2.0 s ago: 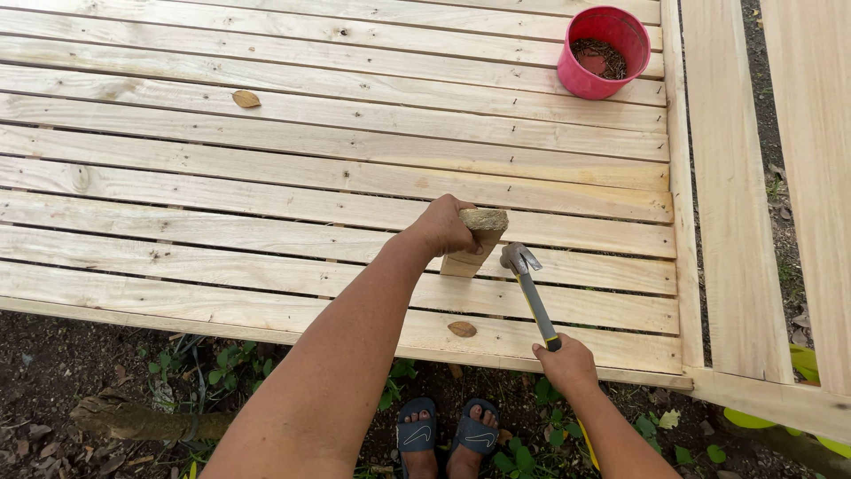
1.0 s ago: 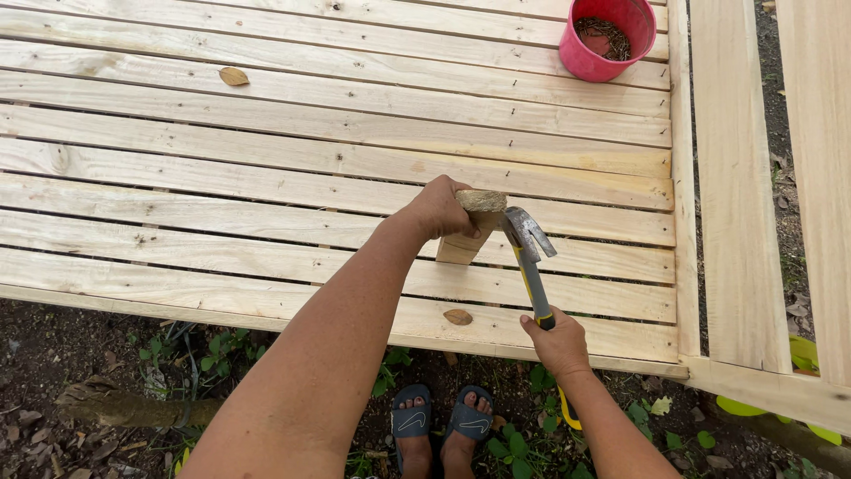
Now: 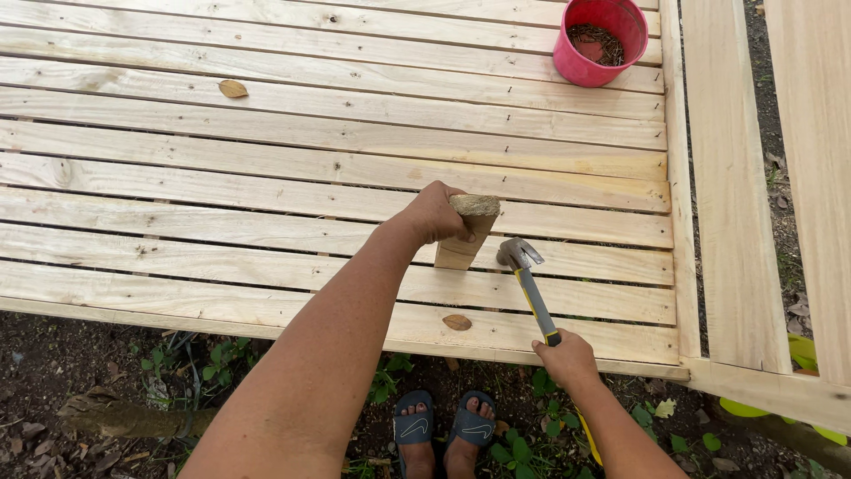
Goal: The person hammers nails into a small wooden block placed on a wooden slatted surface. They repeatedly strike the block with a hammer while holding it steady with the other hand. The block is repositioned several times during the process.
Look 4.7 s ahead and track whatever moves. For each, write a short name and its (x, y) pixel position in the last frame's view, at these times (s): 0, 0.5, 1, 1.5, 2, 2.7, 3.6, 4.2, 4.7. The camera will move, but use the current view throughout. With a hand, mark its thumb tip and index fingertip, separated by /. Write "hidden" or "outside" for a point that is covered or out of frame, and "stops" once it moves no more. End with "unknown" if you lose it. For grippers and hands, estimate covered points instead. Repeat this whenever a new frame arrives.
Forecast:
claw hammer with yellow and grey handle: (537, 306) (535, 305) (544, 278) (558, 277) (555, 289) (533, 294) (532, 300) (540, 298) (558, 247)
small wooden block: (471, 229) (467, 228) (467, 227) (468, 226) (467, 225) (467, 225) (490, 165) (480, 166) (474, 179)
left hand: (473, 244)/(477, 210) (473, 242)/(473, 207) (470, 241)/(471, 209) (472, 241)/(474, 209) (470, 241)/(472, 212) (469, 240)/(469, 208) (498, 192)/(499, 156) (485, 188)/(490, 156) (480, 199)/(485, 173)
right hand: (534, 346)/(546, 346) (533, 342)/(546, 344) (528, 311)/(541, 326) (533, 303)/(540, 318) (534, 310)/(543, 320) (528, 335)/(540, 339) (522, 343)/(534, 345) (534, 339)/(546, 346) (535, 282)/(547, 296)

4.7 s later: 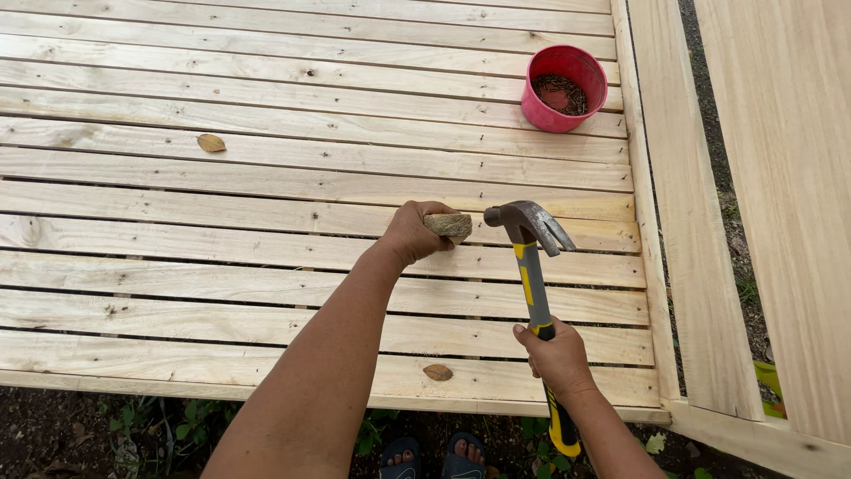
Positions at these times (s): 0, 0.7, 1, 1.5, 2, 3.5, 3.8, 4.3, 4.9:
claw hammer with yellow and grey handle: (535, 291) (537, 293) (527, 318) (521, 313) (530, 299) (534, 296) (520, 284) (529, 278) (534, 258)
right hand: (514, 328)/(527, 341) (517, 329)/(528, 343) (517, 356)/(528, 365) (510, 351)/(522, 360) (505, 329)/(517, 347) (521, 332)/(535, 346) (517, 325)/(529, 337) (520, 320)/(531, 332) (522, 300)/(536, 313)

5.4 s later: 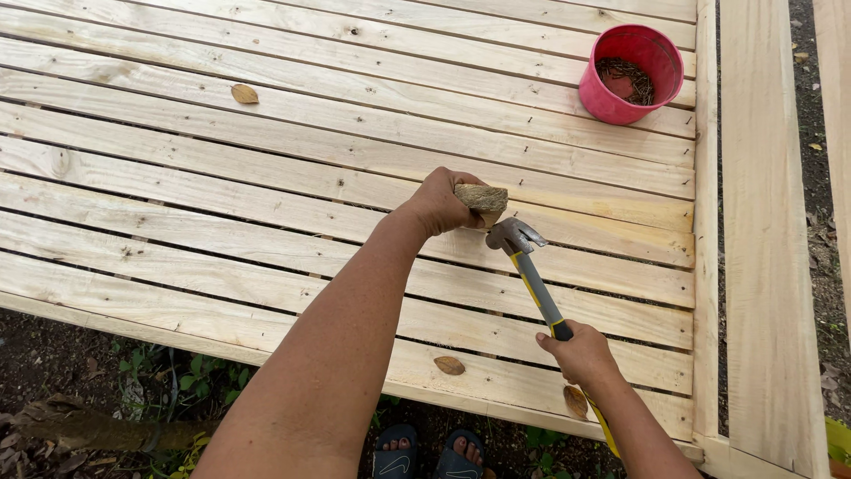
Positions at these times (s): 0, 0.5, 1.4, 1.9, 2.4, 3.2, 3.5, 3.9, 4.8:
claw hammer with yellow and grey handle: (541, 295) (542, 302) (538, 312) (540, 314) (541, 320) (595, 229) (612, 232) (568, 234) (578, 224)
small wooden block: (483, 204) (480, 203) (476, 203) (512, 198) (498, 163) (493, 159) stops
left hand: (488, 228)/(488, 199) (486, 227)/(486, 196) (480, 227)/(481, 197) (511, 222)/(510, 188) (500, 188)/(507, 151) (495, 182)/(498, 152) (496, 182)/(491, 141) (496, 185)/(488, 137) (493, 182)/(486, 135)
right hand: (537, 336)/(557, 352) (539, 345)/(556, 357) (537, 360)/(548, 363) (533, 362)/(547, 372) (531, 368)/(541, 377) (550, 265)/(564, 281) (562, 272)/(574, 291) (544, 284)/(559, 300) (547, 270)/(564, 291)

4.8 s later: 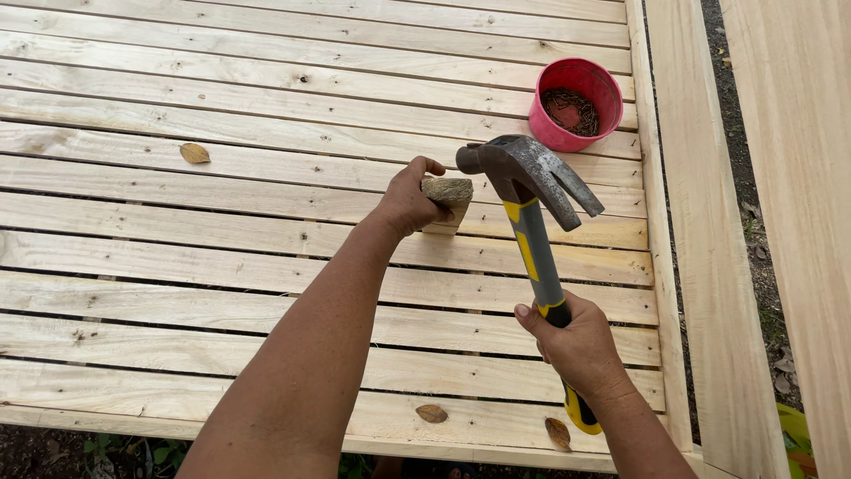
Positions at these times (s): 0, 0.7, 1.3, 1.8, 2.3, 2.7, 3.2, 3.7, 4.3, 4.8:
claw hammer with yellow and grey handle: (539, 261) (537, 268) (520, 315) (525, 298) (541, 303) (536, 267) (526, 279) (532, 292) (520, 305) (518, 307)
right hand: (514, 309)/(532, 327) (514, 315)/(531, 330) (511, 355)/(522, 363) (512, 330)/(526, 343) (516, 330)/(527, 344) (516, 307)/(527, 323) (512, 319)/(527, 335) (515, 332)/(528, 348) (511, 346)/(526, 357) (512, 344)/(522, 352)

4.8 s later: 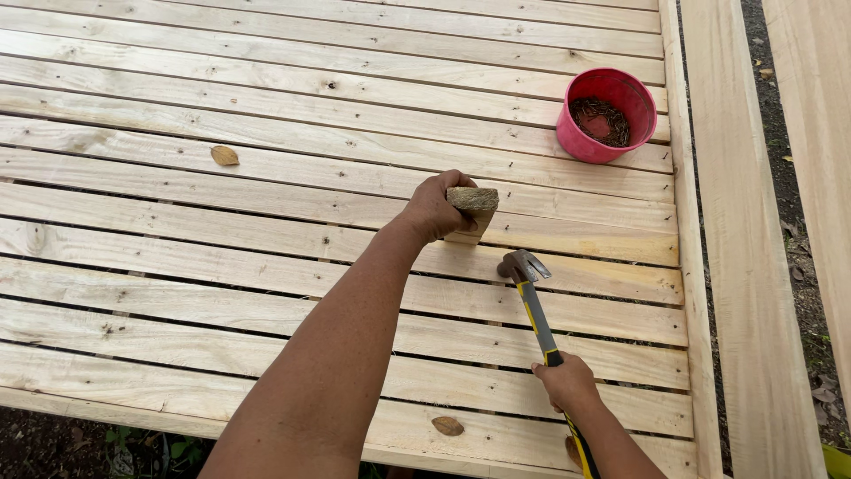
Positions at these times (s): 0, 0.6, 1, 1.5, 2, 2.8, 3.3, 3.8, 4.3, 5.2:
claw hammer with yellow and grey handle: (539, 321) (537, 309) (531, 322) (545, 320) (541, 321) (545, 319) (561, 248) (557, 248) (544, 260) (543, 244)
small wooden block: (472, 212) (472, 212) (476, 212) (540, 219) (513, 232) (470, 224) (469, 211) (469, 210) (469, 215) (474, 201)
left hand: (477, 231)/(476, 193) (477, 231)/(480, 194) (478, 231)/(477, 198) (519, 243)/(530, 215) (501, 253)/(513, 225) (471, 246)/(475, 218) (469, 230)/(465, 211) (470, 227)/(465, 207) (469, 232)/(465, 208) (479, 202)/(461, 161)
right hand: (531, 358)/(541, 367) (534, 357)/(544, 363) (514, 362)/(526, 377) (528, 360)/(541, 377) (525, 366)/(537, 379) (537, 366)/(549, 375) (541, 294)/(555, 313) (533, 292)/(549, 311) (523, 303)/(537, 319) (528, 290)/(548, 307)

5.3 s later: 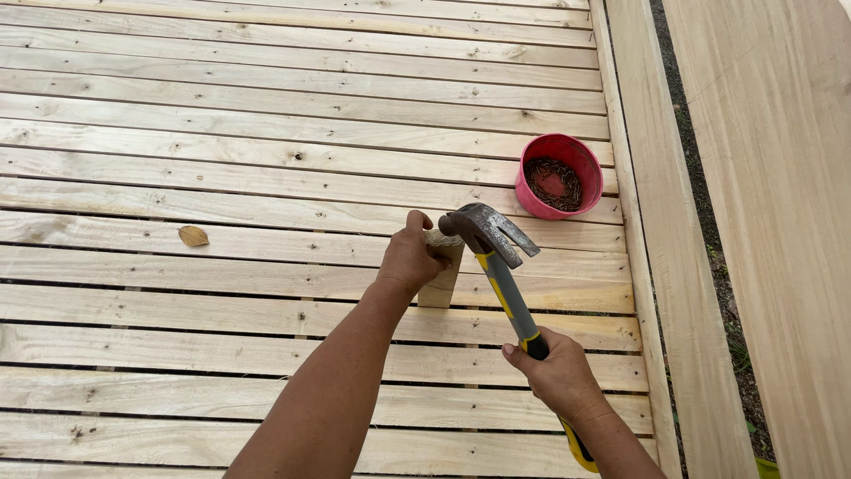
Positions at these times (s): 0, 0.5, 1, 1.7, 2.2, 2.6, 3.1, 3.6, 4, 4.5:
claw hammer with yellow and grey handle: (511, 299) (510, 335) (524, 350) (516, 334) (519, 364) (539, 336) (533, 325) (530, 303) (521, 323) (518, 330)
left hand: (449, 264)/(428, 228) (452, 270)/(439, 246) stops
right hand: (502, 349)/(522, 366) (503, 375)/(516, 389) (511, 376)/(521, 386) (508, 381)/(523, 386) (518, 410)/(530, 418) (516, 371)/(525, 388) (520, 369)/(531, 386) (514, 352)/(526, 370) (515, 376)/(528, 392) (514, 383)/(526, 396)

